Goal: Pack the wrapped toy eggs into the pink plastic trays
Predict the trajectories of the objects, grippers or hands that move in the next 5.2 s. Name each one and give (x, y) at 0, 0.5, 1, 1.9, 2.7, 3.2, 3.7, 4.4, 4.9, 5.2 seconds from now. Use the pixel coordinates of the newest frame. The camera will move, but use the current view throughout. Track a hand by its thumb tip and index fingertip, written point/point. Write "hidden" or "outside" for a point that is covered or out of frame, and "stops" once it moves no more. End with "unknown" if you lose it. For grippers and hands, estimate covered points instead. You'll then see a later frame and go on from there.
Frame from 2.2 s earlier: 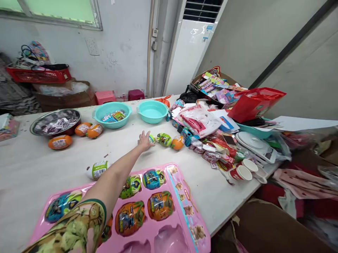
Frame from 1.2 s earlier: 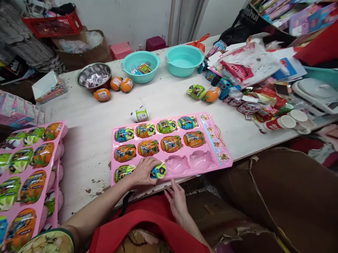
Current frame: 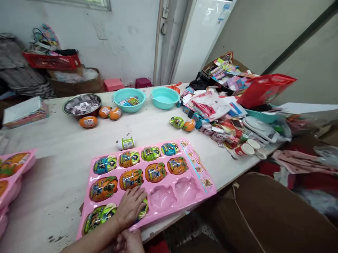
green and white toy egg: (126, 143) (126, 143) (131, 144) (162, 198) (169, 206) (167, 202) (165, 198) stops
green wrapped toy egg: (177, 122) (177, 122) (177, 122) (177, 122) (177, 122) (178, 124) (174, 131) (196, 181) (193, 187) (197, 187)
left hand: (143, 206)/(148, 197) (144, 208)/(146, 197) (131, 146)/(134, 135) (164, 211)/(169, 192) (188, 182)/(186, 165) (184, 121)/(178, 118) (182, 132)/(176, 125) (205, 195)/(195, 172) (197, 188)/(196, 179) (200, 188)/(194, 177)

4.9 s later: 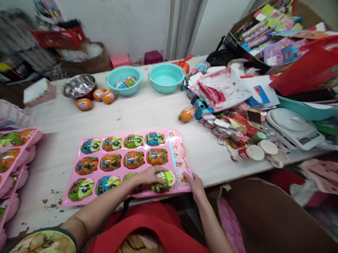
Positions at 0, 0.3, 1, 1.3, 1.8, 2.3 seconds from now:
pink plastic egg tray: (129, 165) (129, 165) (129, 165) (129, 165) (142, 168) (143, 165)
left hand: (166, 182)/(170, 174) (170, 183)/(170, 171) (174, 192)/(176, 175) (186, 202)/(191, 181) (108, 163)/(98, 156) (78, 180)/(75, 182)
right hand: (186, 173)/(186, 174) (188, 174)/(187, 173) (178, 187)/(179, 188) (177, 189)/(180, 189) (166, 184)/(176, 185) unknown

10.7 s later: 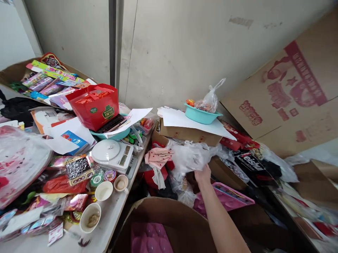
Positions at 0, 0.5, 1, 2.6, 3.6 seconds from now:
clear plastic bag: hidden (167, 227) outside outside outside

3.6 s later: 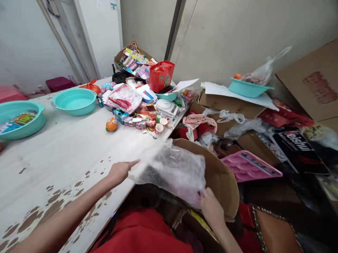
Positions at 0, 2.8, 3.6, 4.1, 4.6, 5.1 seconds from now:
clear plastic bag: (172, 171) (110, 150) stops
teal basin with small sachets: (17, 119) (17, 119) (14, 203) (4, 209) stops
stack of green wrappers: hidden (11, 114) (11, 114) (41, 202) (34, 201) (33, 203)
left hand: (128, 162)/(140, 155) (3, 127)/(7, 134) outside (24, 195)/(16, 192) (19, 206)/(21, 197) (24, 202)/(24, 195)

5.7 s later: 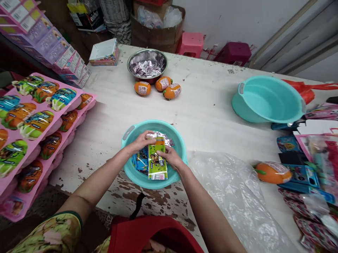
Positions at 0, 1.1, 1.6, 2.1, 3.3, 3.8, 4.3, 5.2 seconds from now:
stack of green wrappers: (157, 159) (188, 206) (194, 204) hidden (171, 209) stops
stack of blue wrappers: (140, 159) (143, 159) (144, 159) (144, 162) (144, 181) (123, 200) (128, 194) (144, 224)
left hand: (154, 142)/(154, 136) (143, 152)/(149, 143) (143, 153)/(150, 145) (139, 153)/(146, 151) (127, 178)/(130, 173) (112, 201)/(113, 193) (116, 193)/(115, 185) (133, 229)/(133, 215)
right hand: (156, 151)/(156, 147) (188, 188)/(186, 182) (193, 186)/(191, 182) unknown

